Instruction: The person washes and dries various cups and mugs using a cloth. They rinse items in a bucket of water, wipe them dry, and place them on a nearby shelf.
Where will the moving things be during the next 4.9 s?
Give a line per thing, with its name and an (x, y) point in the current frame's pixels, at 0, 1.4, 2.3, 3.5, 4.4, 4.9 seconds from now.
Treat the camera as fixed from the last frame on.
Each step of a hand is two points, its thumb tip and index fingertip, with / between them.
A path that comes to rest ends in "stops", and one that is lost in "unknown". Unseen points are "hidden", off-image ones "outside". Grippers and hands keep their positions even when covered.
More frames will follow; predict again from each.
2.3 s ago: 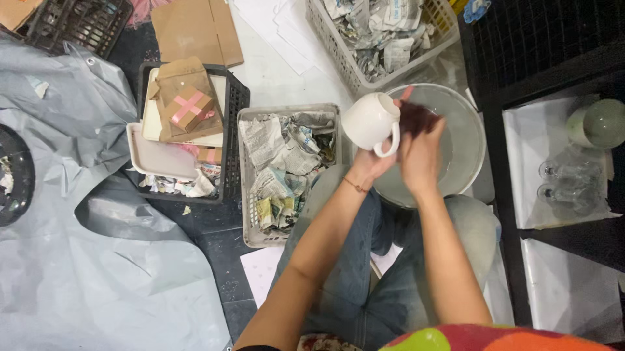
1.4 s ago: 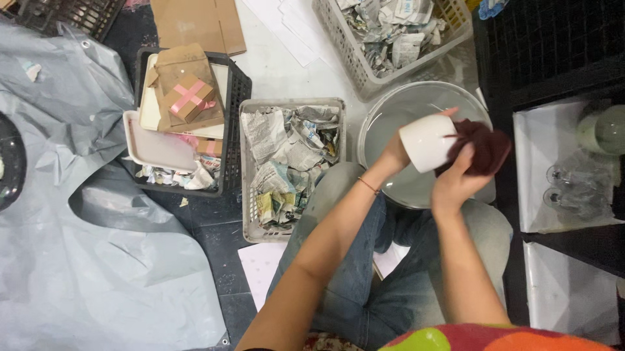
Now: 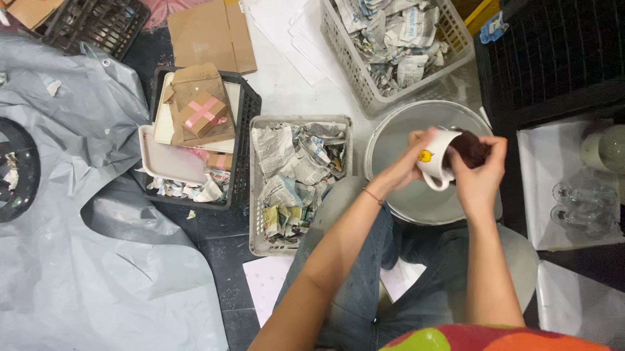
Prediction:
white mug with yellow duck print: (439, 156) (443, 162) (476, 185) outside outside outside
maroon cloth: (470, 149) (539, 180) (534, 205) outside outside outside
left hand: (429, 133)/(433, 132) (441, 134)/(451, 150) (467, 149)/(471, 142) outside outside outside
right hand: (451, 148)/(478, 137) (587, 177)/(561, 171) (539, 207)/(560, 193) outside outside outside

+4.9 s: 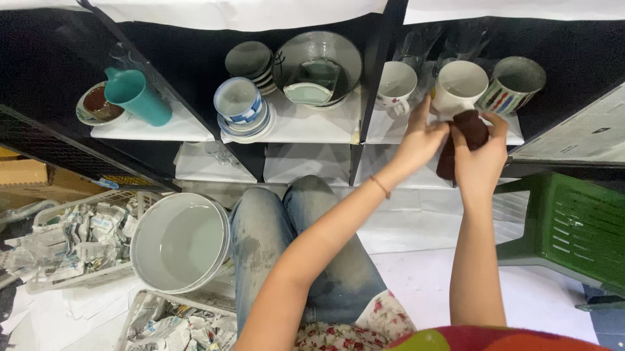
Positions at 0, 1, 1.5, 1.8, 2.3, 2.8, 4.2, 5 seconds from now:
maroon cloth: (464, 138) (411, 158) (450, 139) (444, 144) (397, 164) (261, 210) (192, 177) (170, 172)
white floral cup: (395, 86) (423, 74) (473, 65) (473, 68) (462, 71) hidden hidden hidden
left hand: (444, 124)/(429, 94) (414, 147)/(415, 123) (458, 115)/(453, 79) (450, 117)/(451, 89) (377, 132)/(403, 130) (249, 197)/(259, 184) (216, 187)/(191, 173) (200, 186)/(198, 175)
right hand: (456, 129)/(483, 115) (417, 110)/(428, 99) (469, 88)/(483, 80) (473, 92)/(491, 66) (401, 172)/(429, 139) (271, 225)/(270, 195) (214, 157)/(208, 148) (197, 191)/(182, 176)

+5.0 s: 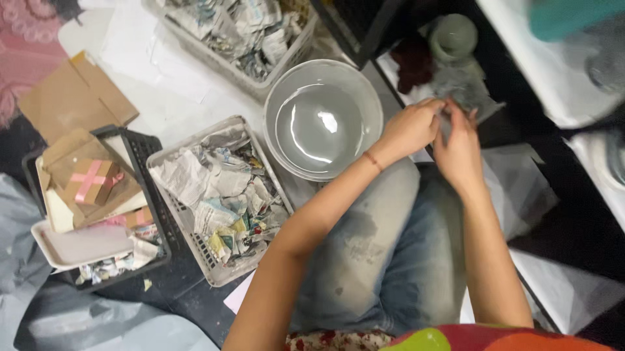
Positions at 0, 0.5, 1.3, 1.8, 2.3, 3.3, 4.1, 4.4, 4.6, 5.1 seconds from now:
teal plastic mug: (571, 16) (571, 16) (571, 16) (571, 16) outside (359, 101) (312, 139) (324, 138) (337, 142) (318, 130)
left hand: (434, 117)/(441, 104) (465, 158)/(485, 142) (479, 157)/(480, 133) (499, 140)/(508, 104) (555, 18)/outside (366, 114)/(337, 94) (324, 142)/(295, 146) (323, 145)/(319, 147) (330, 150)/(330, 148) (321, 139)/(326, 146)
right hand: (437, 126)/(449, 99) (469, 166)/(493, 134) (458, 169)/(504, 125) (475, 150)/(533, 96) (562, 2)/outside (383, 144)/(374, 121) (336, 143)/(339, 136) (334, 145)/(336, 124) (341, 137)/(344, 135) (327, 128)/(323, 116)

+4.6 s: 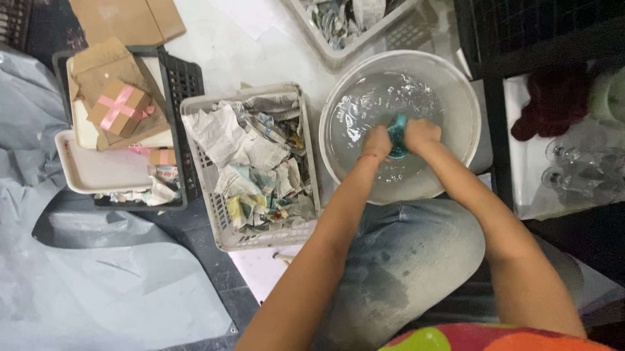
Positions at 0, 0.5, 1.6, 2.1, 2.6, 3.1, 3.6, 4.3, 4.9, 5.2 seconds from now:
teal plastic mug: (397, 136) (384, 115) (391, 113) (390, 111) (405, 117) (400, 133) (389, 129) (411, 140) (387, 140) (398, 135)
left hand: (387, 142)/(387, 139) (383, 127)/(384, 135) (389, 114)/(382, 126) (378, 111)/(367, 99) (404, 118)/(395, 110) (399, 112)/(391, 122) (388, 111)/(363, 106) (405, 127)/(410, 112) (397, 114)/(403, 123) (413, 121)/(411, 126)
right hand: (406, 135)/(410, 132) (396, 121)/(398, 104) (404, 105)/(408, 103) (399, 122)/(398, 109) (399, 142)/(398, 135) (382, 153)/(378, 134) (399, 107)/(401, 115) (412, 119)/(411, 121) (400, 118)/(399, 107) (423, 135)/(418, 112)

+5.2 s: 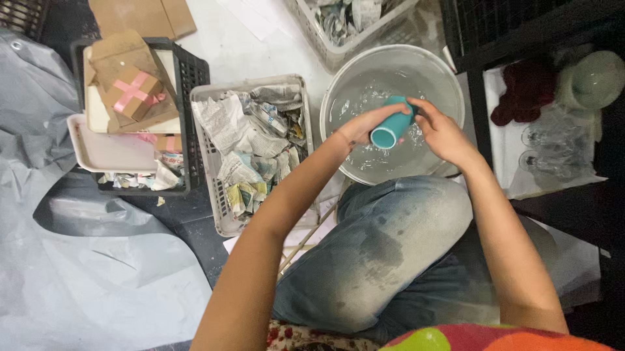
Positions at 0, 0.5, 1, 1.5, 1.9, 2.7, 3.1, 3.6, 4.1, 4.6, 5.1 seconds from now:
maroon cloth: (524, 89) (502, 85) (473, 101) (389, 205) (327, 255) (277, 235) (334, 204) (336, 232) (314, 230) (356, 229) (365, 184)
teal plastic mug: (393, 123) (383, 118) (382, 112) (364, 142) (345, 181) (324, 160) (347, 172) (337, 200) (355, 178) (406, 207) (433, 182)
left hand: (406, 110)/(404, 118) (395, 117)/(373, 104) (379, 94)/(392, 99) (358, 129)/(379, 133) (347, 156)/(371, 149) (300, 195)/(314, 151) (297, 201)/(313, 142) (314, 222)/(313, 201) (324, 189)/(325, 181) (356, 237)/(364, 196) (348, 169)/(363, 135)
right hand: (416, 119)/(410, 100) (503, 95)/(508, 90) (517, 72)/(525, 68) (460, 107)/(475, 106) (294, 231)/(288, 221) (285, 219)/(337, 194) (365, 186)/(367, 161) (343, 198)/(375, 180) (331, 205)/(363, 182) (397, 253)/(393, 171) (402, 226)/(451, 157)

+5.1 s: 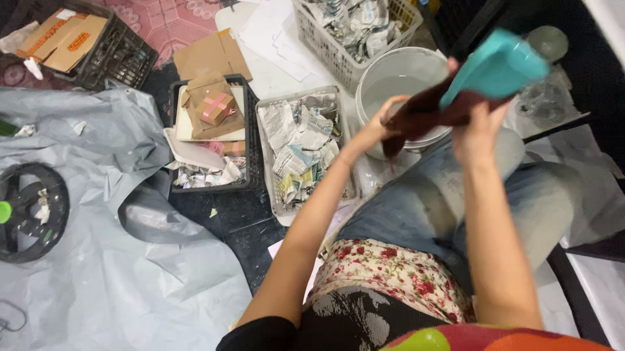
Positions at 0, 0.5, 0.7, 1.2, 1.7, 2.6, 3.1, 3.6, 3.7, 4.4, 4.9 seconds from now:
maroon cloth: (432, 111) (434, 101) (440, 94) (441, 91) (443, 89) (435, 93) (425, 86) (431, 93) (441, 94) (424, 92) (518, 19)
teal plastic mug: (494, 70) (451, 58) (460, 55) (466, 54) (457, 56) (415, 73) (405, 75) (424, 72) (431, 71) (396, 79) (427, 62)
left hand: (404, 129)/(411, 100) (427, 96)/(431, 94) (439, 126)/(431, 120) (443, 110)/(441, 101) (438, 109)/(429, 110) (389, 78)/(396, 86) (393, 96)/(398, 88) (414, 103)/(415, 99) (415, 98)/(409, 97) (393, 68)/(401, 61) (440, 71)/(410, 44)
right hand: (481, 101)/(499, 60) (435, 82)/(457, 50) (442, 81)/(454, 54) (450, 74)/(457, 59) (439, 78)/(455, 56) (465, 69)/(471, 57) (406, 94)/(428, 72) (431, 89)/(438, 76) (448, 83)/(452, 77) (418, 92)/(425, 82) outside

